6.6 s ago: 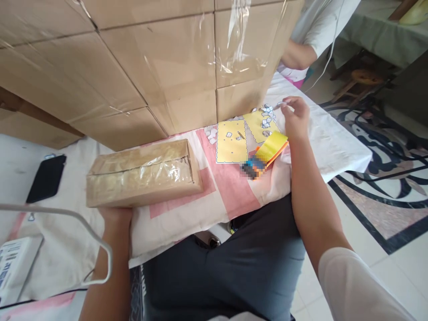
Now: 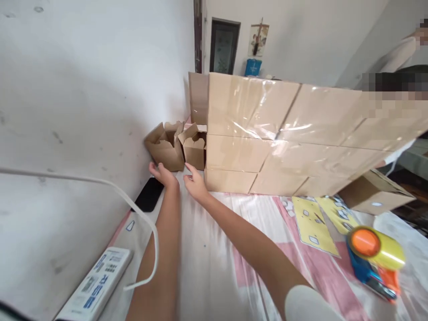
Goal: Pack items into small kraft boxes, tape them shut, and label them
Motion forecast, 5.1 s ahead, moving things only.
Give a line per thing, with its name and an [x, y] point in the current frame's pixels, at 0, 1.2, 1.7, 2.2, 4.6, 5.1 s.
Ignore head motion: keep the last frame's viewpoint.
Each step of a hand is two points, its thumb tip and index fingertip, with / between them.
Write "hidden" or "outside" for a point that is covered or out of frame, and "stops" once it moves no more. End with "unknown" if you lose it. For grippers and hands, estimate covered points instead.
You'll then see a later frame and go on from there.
kraft box with notched flaps: [165, 148] [170, 144] [168, 149] [171, 152] [289, 241] [292, 241]
red snack packet: hidden [188, 142] [184, 147] [186, 168] [357, 257] [280, 242]
left hand: [159, 164]/[150, 162] [158, 160]/[156, 156] [150, 158]/[157, 158] [144, 159]/[155, 157] [242, 210]/[252, 206] unknown
right hand: [184, 176]/[183, 164] [181, 138]/[182, 141] [186, 152]/[180, 156] [190, 160]/[187, 156] [365, 268]/[340, 246] [288, 248]/[282, 242]

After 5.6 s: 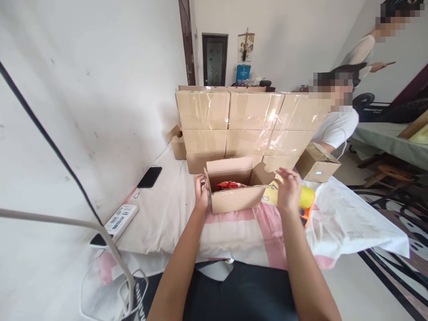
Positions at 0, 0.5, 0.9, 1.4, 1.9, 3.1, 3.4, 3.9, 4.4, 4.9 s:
kraft box with notched flaps: [235, 187] [232, 192] [231, 192] [227, 186] [227, 189] [223, 184] stops
orange and blue tape dispenser with yellow roll: [306, 205] [306, 205] [306, 205] [306, 205] [306, 205] [306, 205] [306, 205] [306, 205] [300, 203] [296, 209]
left hand: [206, 182]/[209, 178] [207, 181]/[210, 176] [204, 180]/[208, 172] [205, 185]/[203, 168] [203, 176]/[206, 181] [192, 190]/[194, 188] [208, 193]/[204, 198] [224, 209]/[222, 210] [251, 222]/[253, 225] [294, 206]/[288, 186]
right hand: [290, 173]/[284, 170] [270, 199]/[252, 189] [258, 194]/[263, 182] [251, 183]/[256, 163] [252, 183]/[245, 180] [250, 184]/[242, 179] [250, 184]/[243, 178] [289, 178]/[284, 172] [293, 194]/[302, 196] [298, 203]/[289, 199]

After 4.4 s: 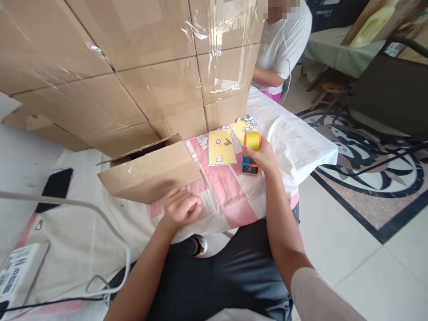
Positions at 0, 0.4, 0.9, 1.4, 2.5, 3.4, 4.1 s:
orange and blue tape dispenser with yellow roll: [251, 153] [240, 168] [238, 184] [236, 166] [248, 151] [227, 160] [228, 153]
strip of clear tape: hidden hidden hidden hidden [238, 184] [214, 191] [211, 187]
left hand: [196, 200]/[198, 204] [237, 167]/[228, 143] [245, 185]/[227, 132] [232, 185]/[231, 185] [239, 197]/[237, 205] [218, 191]/[212, 207] [213, 188]/[207, 203]
right hand: [243, 146]/[253, 144] [244, 159]/[236, 155] [264, 152]/[226, 163] [257, 156]/[232, 159] [262, 139]/[246, 137] [245, 136]/[221, 144] [226, 155]/[221, 143]

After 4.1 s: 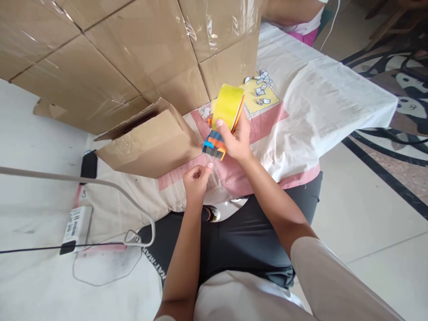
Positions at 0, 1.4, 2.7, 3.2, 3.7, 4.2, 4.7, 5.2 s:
kraft box with notched flaps: [148, 141] [148, 141] [148, 141] [148, 141] [148, 141] [148, 141] [148, 141] [161, 141]
orange and blue tape dispenser with yellow roll: [223, 120] [225, 134] [236, 147] [266, 115] [260, 125] [243, 125] stops
strip of clear tape: [210, 161] [217, 173] [239, 198] [198, 175] [138, 159] [147, 179] [144, 121] [66, 158]
left hand: [212, 163]/[207, 178] [215, 171]/[205, 189] [230, 193]/[219, 205] [189, 162]/[187, 185] [125, 147]/[143, 150] [131, 168]/[147, 177] [104, 160]/[120, 175] [115, 152]/[93, 135]
right hand: [218, 122]/[214, 109] [242, 112]/[217, 118] [249, 101]/[232, 121] [276, 83]/[267, 93] [258, 104]/[263, 109] [147, 173]/[157, 185] [141, 121]/[147, 122] [34, 130]/[73, 137]

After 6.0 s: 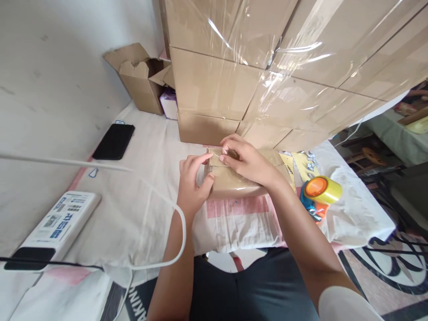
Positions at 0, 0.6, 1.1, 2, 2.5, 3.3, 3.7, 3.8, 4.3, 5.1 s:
strip of clear tape: [219, 167] [220, 170] [224, 166] [220, 164] [222, 158] [220, 171] [216, 173] [212, 161] [224, 165] [221, 168]
left hand: [208, 175]/[213, 157] [216, 176]/[220, 183] [221, 177]/[227, 185] [213, 170]/[220, 176] [214, 169]/[216, 174] [215, 191]/[222, 195] [208, 180]/[216, 185] [204, 165]/[213, 169] [214, 173]/[220, 178] [214, 192]/[223, 189]
right hand: [221, 157]/[226, 160] [222, 157]/[224, 159] [222, 152]/[224, 158] [224, 148]/[217, 138] [234, 141]/[223, 149] [225, 151]/[220, 154] [221, 154]/[218, 159] [221, 153]/[217, 159] [235, 138]/[230, 145] [214, 165]/[216, 158]

